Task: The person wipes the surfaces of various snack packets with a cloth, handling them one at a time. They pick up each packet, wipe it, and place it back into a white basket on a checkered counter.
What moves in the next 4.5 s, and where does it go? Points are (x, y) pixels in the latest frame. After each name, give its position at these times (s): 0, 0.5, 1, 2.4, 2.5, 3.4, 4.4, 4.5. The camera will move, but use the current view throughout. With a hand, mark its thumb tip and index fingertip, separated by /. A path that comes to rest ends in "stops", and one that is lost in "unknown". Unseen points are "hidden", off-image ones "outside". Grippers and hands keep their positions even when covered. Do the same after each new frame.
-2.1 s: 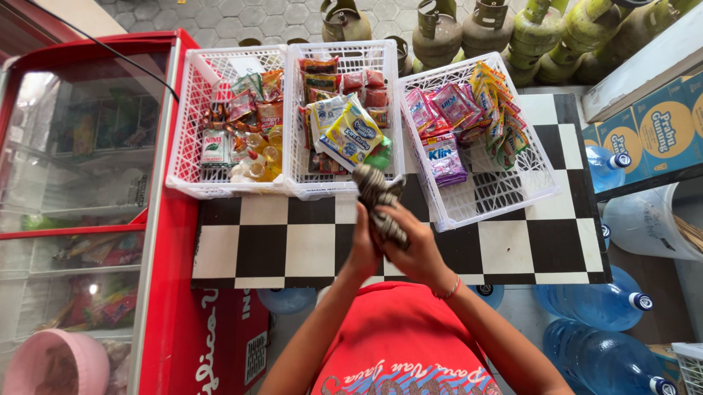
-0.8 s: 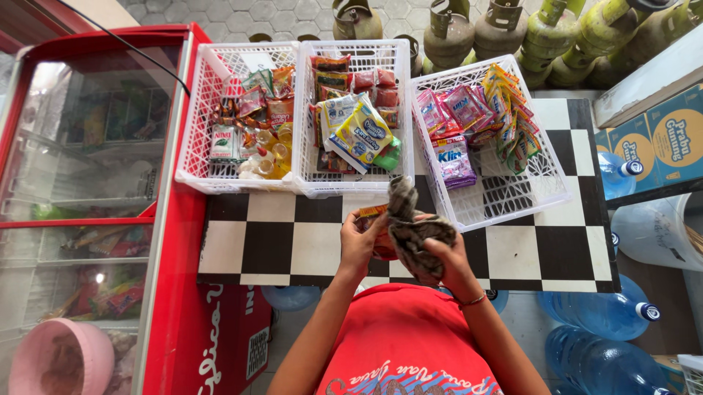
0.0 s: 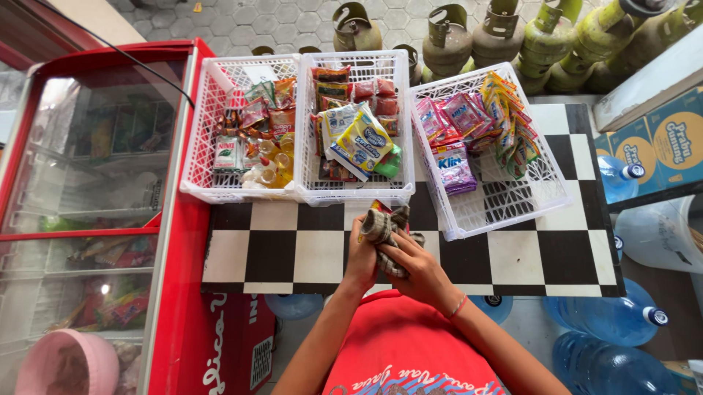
grey striped cloth: (386, 236) (385, 231) (405, 224) (380, 217) (371, 238) (392, 251) stops
red sachet with yellow edge: (380, 211) (376, 221) (373, 231) (378, 253) (382, 246) (419, 186) (483, 144) (484, 142)
left hand: (375, 223)/(378, 217) (368, 222)/(378, 217) (349, 224)/(367, 218) (366, 210)/(390, 215) (353, 205)/(374, 205) (416, 177)/(414, 168) (480, 156)/(473, 143) (483, 155)/(474, 141)
right hand: (394, 265)/(387, 242) (384, 252)/(385, 223) (399, 240)/(399, 219) (382, 236)/(381, 215) (378, 251)/(374, 230) (439, 224)/(433, 209) (499, 136)/(496, 136) (498, 135)/(496, 134)

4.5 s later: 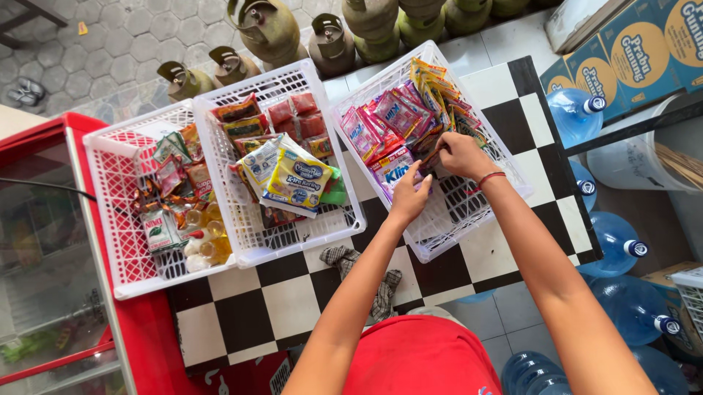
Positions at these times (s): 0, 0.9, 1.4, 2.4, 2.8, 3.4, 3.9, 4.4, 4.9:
grey striped cloth: (379, 287) (379, 287) (379, 287) (379, 287) (379, 287) (379, 287) (379, 287) (359, 278) (326, 312)
red sachet with yellow top strip: (279, 216) (279, 216) (279, 216) (279, 213) (287, 212) (387, 298) (354, 300) (313, 324) (317, 307)
left hand: (431, 178)/(419, 160) (419, 189)/(410, 172) (300, 246)/(299, 237) (256, 228)/(253, 219) (252, 227)/(244, 217) (272, 252)/(271, 244) (338, 310)/(351, 301) (285, 340)/(301, 323) (300, 329)/(319, 306)
right hand: (442, 148)/(440, 147) (441, 145)/(435, 134) (388, 181)/(387, 162) (280, 223)/(281, 216) (279, 218)/(284, 210) (389, 295)/(373, 300) (357, 311)/(350, 306) (379, 317)/(355, 297) (321, 363)/(320, 344)

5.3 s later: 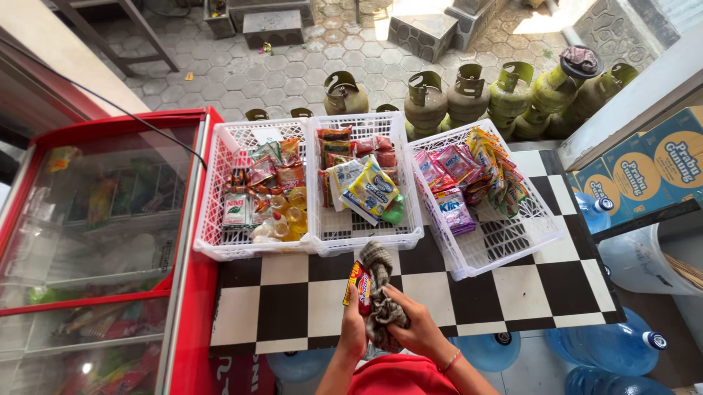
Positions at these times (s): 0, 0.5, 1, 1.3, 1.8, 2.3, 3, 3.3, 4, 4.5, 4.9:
grey striped cloth: (381, 296) (368, 294) (364, 296) (362, 298) (370, 296) (382, 296) (372, 301) (380, 285) (362, 298) (370, 300) (382, 303)
red sachet with yellow top strip: (359, 287) (347, 288) (342, 292) (341, 290) (349, 288) (352, 297) hidden hidden (350, 264) (357, 264) (362, 263)
left hand: (352, 287)/(373, 276) (337, 288)/(359, 278) (338, 297)/(359, 285) (338, 294)/(359, 285) (343, 293)/(364, 285) (341, 294)/(363, 287) (350, 275)/(365, 258) (364, 286)/(366, 258) (342, 272)/(356, 252) (353, 274)/(356, 249) (363, 274)/(357, 247)
right hand: (390, 324)/(382, 287) (372, 318)/(369, 285) (365, 312)/(363, 287) (362, 315)/(360, 287) (369, 310)/(369, 279) (382, 300)/(379, 276) (370, 307)/(369, 281) (380, 291)/(377, 263) (363, 316)/(359, 285) (372, 309)/(367, 282) (383, 300)/(371, 290)

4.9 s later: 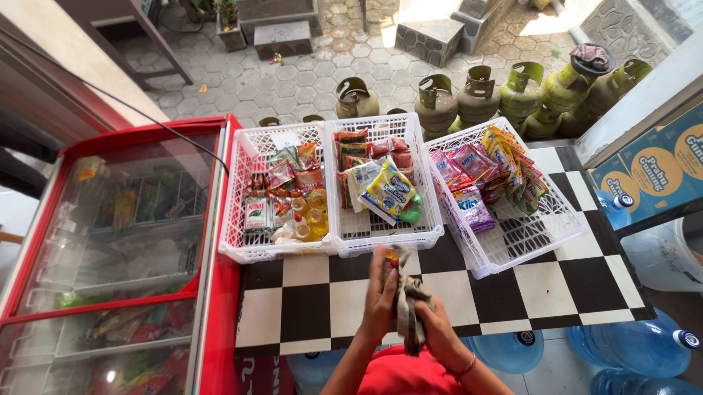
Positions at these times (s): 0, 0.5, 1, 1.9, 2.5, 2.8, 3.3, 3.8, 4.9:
grey striped cloth: (410, 302) (401, 299) (398, 301) (410, 274) (404, 283) (412, 275) (417, 323) (402, 299) (404, 298)
red sachet with yellow top strip: (391, 261) (386, 273) (381, 285) (390, 276) (387, 270) (393, 273) (392, 279) (384, 278) (385, 282)
left hand: (392, 272)/(383, 246) (377, 274)/(393, 264) (373, 262)/(397, 260) (388, 275)/(400, 280) (385, 277)/(401, 278) (395, 278)/(408, 280) (384, 259)/(389, 263) (373, 264)/(385, 246) (378, 260)/(398, 252)
right hand: (413, 298)/(399, 288) (405, 310)/(396, 288) (407, 316)/(396, 292) (410, 278)/(408, 255) (405, 305)/(399, 275) (414, 297)/(410, 271) (420, 313)/(404, 291) (406, 303)/(393, 282) (411, 308)/(395, 284)

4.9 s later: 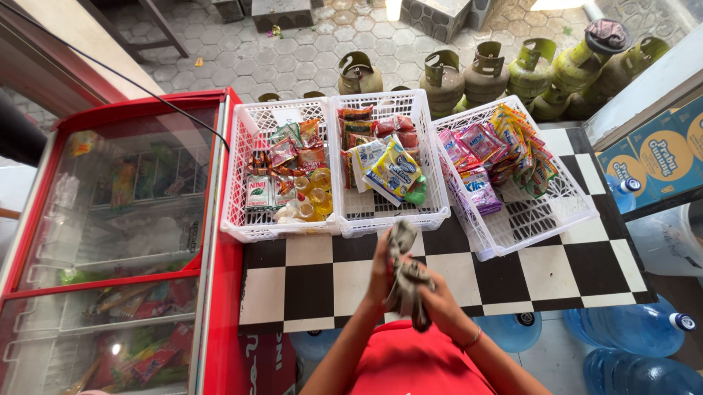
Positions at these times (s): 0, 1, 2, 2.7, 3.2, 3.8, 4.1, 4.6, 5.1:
grey striped cloth: (408, 276) (419, 251) hidden (417, 286) stops
red sachet with yellow top strip: (390, 260) (392, 245) (434, 275) (504, 228) (525, 203) (516, 181) (511, 179) (514, 174) (513, 173)
left hand: (383, 239)/(404, 231) (379, 241)/(394, 240) (434, 249)/(442, 252) (502, 218)/(508, 216) (535, 204)/(535, 200) (521, 203)/(507, 192) (527, 199)/(515, 191) (489, 216)/(492, 216) (391, 204)/(391, 204)
right hand: (415, 287)/(399, 263) (422, 266)/(418, 241) (459, 266)/(448, 262) (536, 230)/(534, 214) (551, 194)/(545, 185) (535, 177)/(533, 177) (527, 176)/(524, 175) (532, 177)/(531, 165) (431, 198)/(430, 187)

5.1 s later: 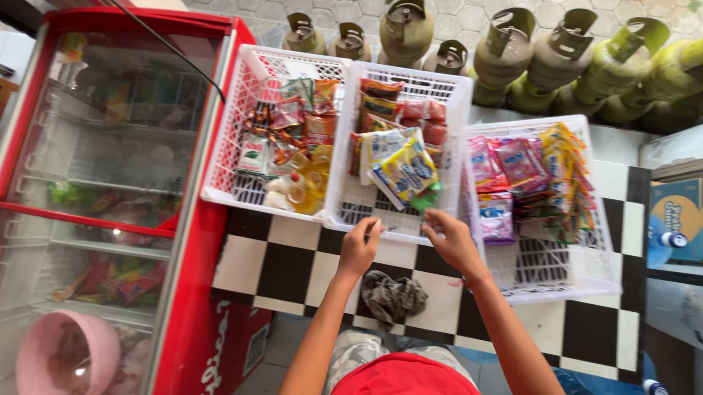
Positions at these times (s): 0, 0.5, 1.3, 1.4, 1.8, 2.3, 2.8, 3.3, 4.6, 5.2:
grey striped cloth: (392, 297) (392, 297) (392, 297) (392, 297) (392, 297) (392, 297) (392, 297) (392, 297) (424, 300) (438, 308)
yellow and white sachet bundle: (401, 168) (380, 175) (379, 182) (377, 182) (383, 190) (377, 195) stops
green packet with red label: (425, 199) (425, 199) (414, 197) (416, 195) (423, 253) (352, 281) (345, 270) stops
small dark red sachet: hidden hidden hidden hidden hidden (405, 155) (405, 155) (410, 183) (385, 324) hidden
left hand: (377, 227)/(378, 224) (369, 196)/(365, 186) (383, 194)/(373, 186) (383, 192)/(372, 185) (386, 199)/(384, 190) (338, 261)/(350, 260) (336, 251)/(323, 236) (346, 284)/(343, 270) (373, 303)/(383, 295) (424, 318)/(439, 316)
right hand: (425, 229)/(429, 214) (395, 190)/(399, 174) (410, 192)/(421, 190) (413, 190)/(425, 187) (427, 255)/(435, 248) (376, 276)/(376, 265) (414, 182)/(425, 163) (416, 189)/(424, 186) (430, 315)/(435, 292) (446, 347)/(450, 323)

